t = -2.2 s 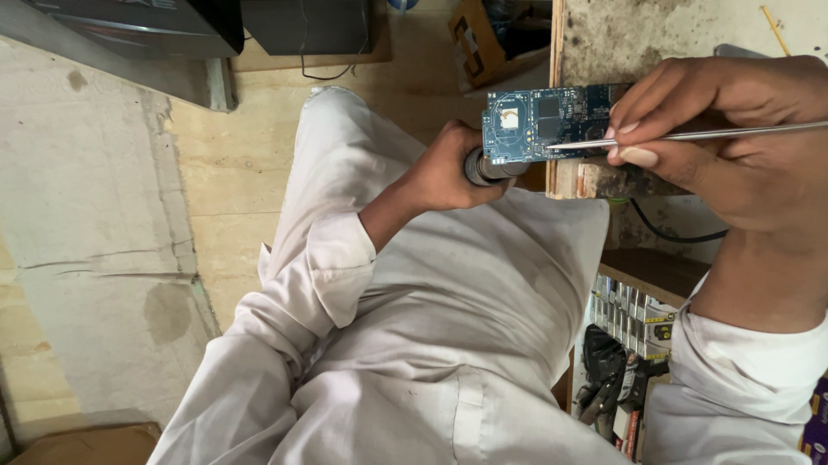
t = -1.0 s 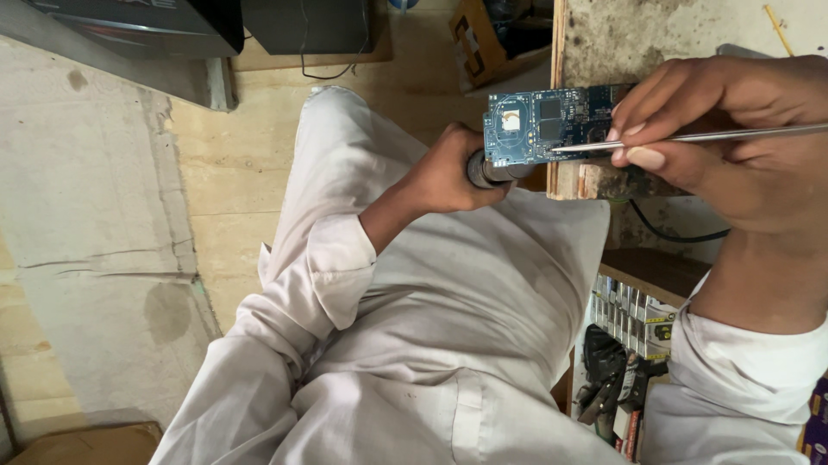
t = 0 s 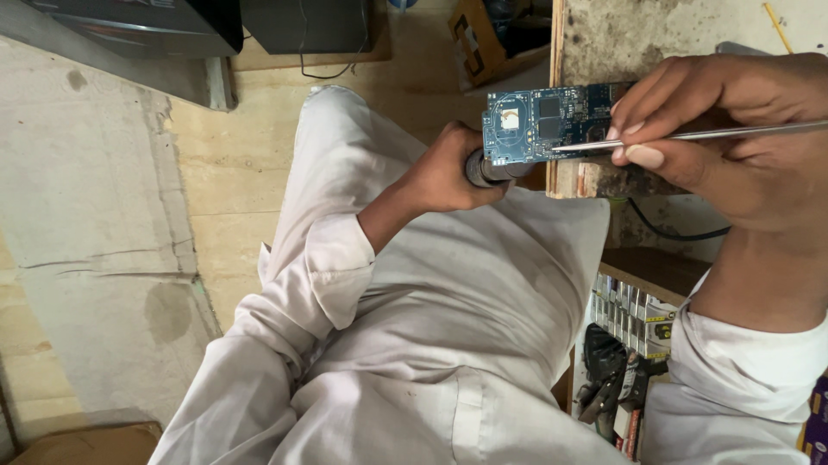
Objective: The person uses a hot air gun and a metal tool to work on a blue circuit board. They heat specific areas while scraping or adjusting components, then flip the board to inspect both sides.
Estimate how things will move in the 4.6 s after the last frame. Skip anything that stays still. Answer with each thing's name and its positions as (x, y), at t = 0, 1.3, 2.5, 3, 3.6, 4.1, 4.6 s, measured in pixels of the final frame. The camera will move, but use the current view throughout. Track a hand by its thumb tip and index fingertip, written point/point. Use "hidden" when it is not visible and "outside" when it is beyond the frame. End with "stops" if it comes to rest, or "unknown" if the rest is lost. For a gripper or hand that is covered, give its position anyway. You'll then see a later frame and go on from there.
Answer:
hot air gun: (486, 167) (466, 170) (459, 173) (461, 173) (463, 174) (460, 176) (449, 187)
metal tweezers: (695, 136) (697, 134) (694, 136) (695, 139) (696, 136) (700, 139) (729, 140)
left hand: (505, 187)/(509, 167) (491, 189)/(498, 166) (485, 192)/(493, 164) (484, 191)/(496, 166) (487, 194)/(497, 173) (484, 195)/(494, 168) (475, 202)/(462, 195)
right hand: (631, 138)/(644, 139) (629, 139)/(638, 141) (633, 139)/(641, 136) (630, 140)/(642, 139) (642, 139)/(650, 134) (650, 141)/(658, 134) (676, 138)/(688, 127)

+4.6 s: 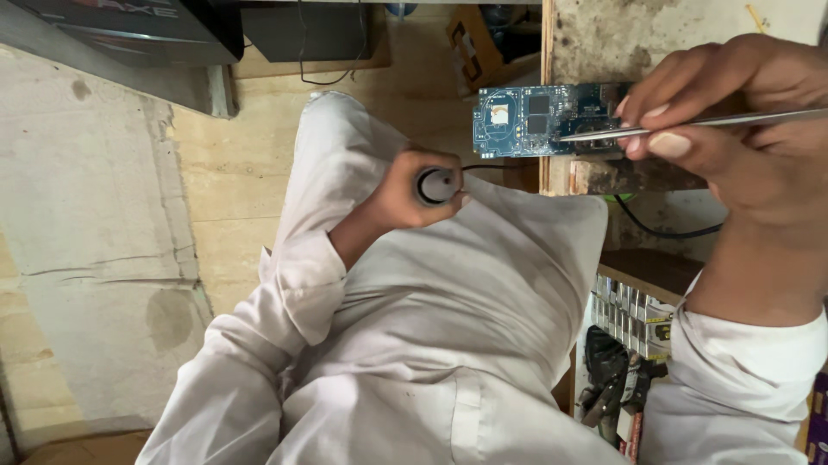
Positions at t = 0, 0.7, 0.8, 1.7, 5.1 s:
hot air gun: (437, 185) (382, 265) (387, 273) (617, 234) hidden
metal tweezers: (705, 124) (804, 73) (791, 85) (662, 61) (662, 61)
left hand: (464, 199)/(450, 192) (441, 276)/(418, 272) (447, 283)/(424, 277) (694, 289)/(672, 262) (413, 162)/(418, 154)
right hand: (659, 129)/(670, 116) (769, 80)/(764, 70) (747, 86)/(751, 62) (594, 307)/(639, 232) outside

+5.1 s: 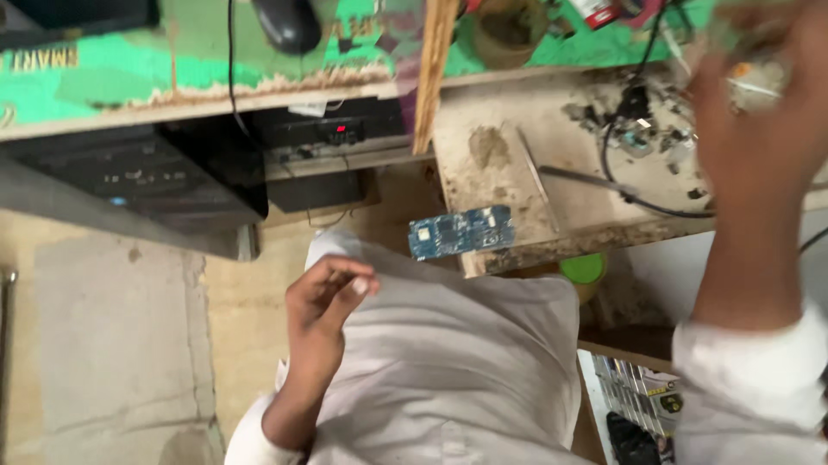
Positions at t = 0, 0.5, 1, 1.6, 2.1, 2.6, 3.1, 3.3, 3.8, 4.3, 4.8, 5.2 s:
blue circuit board: (461, 232) (468, 227) (483, 261) (494, 328) (450, 355) (435, 361) (468, 377) (466, 364) (451, 360) (418, 424) outside outside
left hand: (363, 282)/(367, 274) (417, 241)/(416, 225) (406, 267)/(401, 258) (396, 332)/(388, 328) (353, 370)/(342, 350) (341, 375)/(328, 350) (319, 435)/(297, 400) outside/(257, 434) outside/(264, 434) outside/(265, 456) outside outside
right hand: (641, 103)/(666, 75) (502, 240)/(498, 195) (527, 257)/(542, 272) (530, 353)/(551, 375) (494, 385)/(507, 410) (487, 395)/(500, 417) (500, 386)/(510, 380) (490, 372)/(500, 370) (484, 355)/(487, 349) (447, 403)/(447, 389) outside outside

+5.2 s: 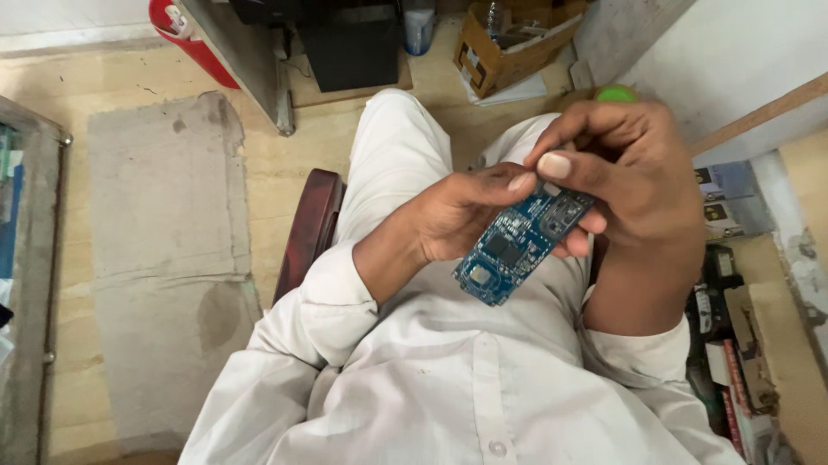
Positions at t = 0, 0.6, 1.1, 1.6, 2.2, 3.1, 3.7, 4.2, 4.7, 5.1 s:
blue circuit board: (524, 239) (428, 159) (463, 169) (475, 161) (464, 132) (484, 148) (491, 155) (491, 208) (470, 220) (393, 153)
left hand: (524, 174)/(579, 190) (348, 210)/(426, 90) (376, 223)/(448, 84) (432, 226)/(424, 93) (420, 173)/(412, 64) (432, 196)/(412, 62) (431, 201)/(418, 63) (418, 270)/(413, 114) (422, 292)/(429, 139) (380, 210)/(392, 95)
right hand: (553, 156)/(544, 158) (482, 293)/(585, 177) (512, 250)/(613, 179) (538, 222)/(617, 151) (521, 187)/(576, 109) (544, 199)/(615, 120) (544, 214)/(625, 135) (565, 257)/(647, 174) (555, 260)/(619, 172) (528, 129)/(549, 70)

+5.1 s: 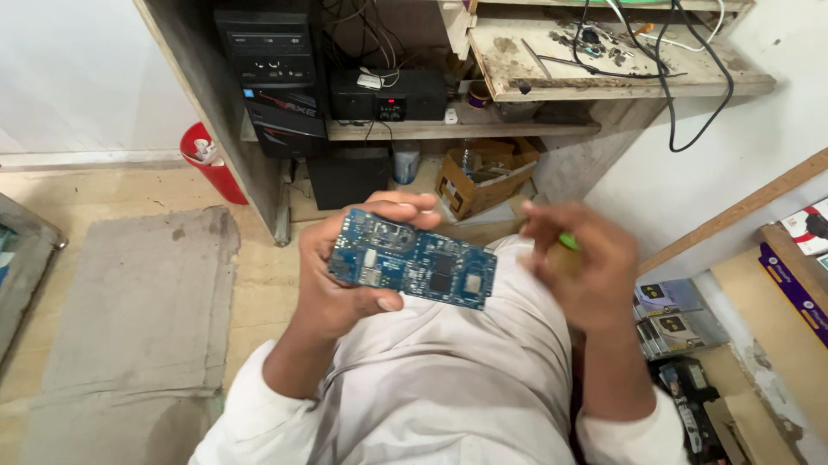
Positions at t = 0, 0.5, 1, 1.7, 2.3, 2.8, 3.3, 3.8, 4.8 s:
blue circuit board: (413, 260) (372, 268) (373, 276) (422, 271) (411, 261) (455, 288) (464, 296) (464, 292) (479, 300)
metal tweezers: (536, 58) (536, 58) (564, 37) (526, 306) (634, 238) (631, 249) (654, 268) (552, 329) (607, 364)
left hand: (403, 306)/(412, 217) (350, 304)/(364, 235) (343, 303)/(380, 239) (378, 295)/(436, 211) (361, 282)/(422, 195) (408, 294)/(483, 228) (435, 309)/(494, 240) (431, 297)/(493, 238) (441, 304)/(508, 247)
right hand: (513, 246)/(526, 203) (520, 40)/(528, 39) (597, 5)/(601, 6) (514, 316)/(517, 313) (596, 240)/(591, 212) (578, 250)/(605, 215) (579, 258)/(630, 231) (528, 260)/(563, 264) (532, 341)/(562, 334)

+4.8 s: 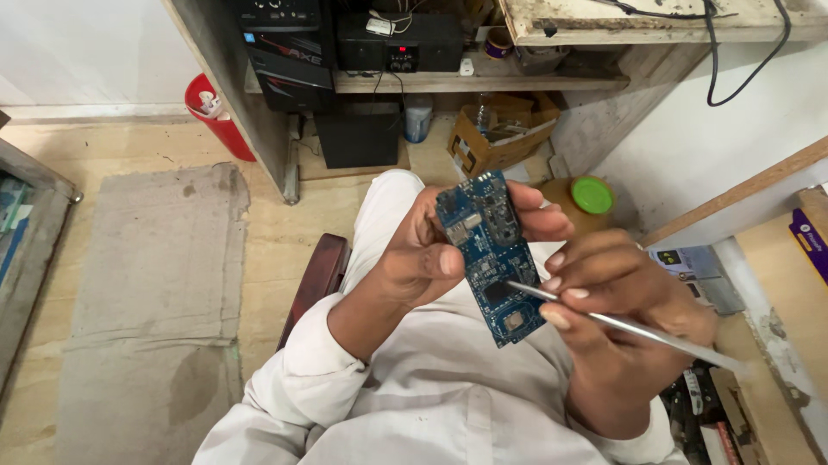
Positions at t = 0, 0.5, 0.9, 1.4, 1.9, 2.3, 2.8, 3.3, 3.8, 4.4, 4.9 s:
blue circuit board: (493, 257) (499, 259) (481, 246) (457, 232) (477, 237) (473, 235) (476, 233) (466, 255) (460, 267) (450, 273) (440, 275)
metal tweezers: (625, 325) (610, 332) (650, 324) (636, 302) (685, 256) (700, 226) (693, 267) (627, 345) (616, 371) (590, 378) (588, 372)
left hand: (453, 260)/(526, 202) (468, 272)/(535, 215) (431, 232)/(514, 187) (400, 213)/(497, 183) (435, 217)/(522, 186) (429, 226)/(514, 183) (426, 200)/(515, 179) (409, 211)/(503, 214) (384, 229)/(497, 236) (360, 246)/(476, 240) (350, 266)/(467, 244)
right hand: (548, 300)/(579, 294) (531, 297)/(562, 299) (596, 293)/(614, 284) (586, 271)/(601, 250) (640, 242)/(669, 220) (624, 219)/(686, 171) (628, 248)/(654, 247) (552, 300)/(583, 297) (540, 319)/(575, 311) (527, 331)/(561, 324) (525, 322)/(552, 312)

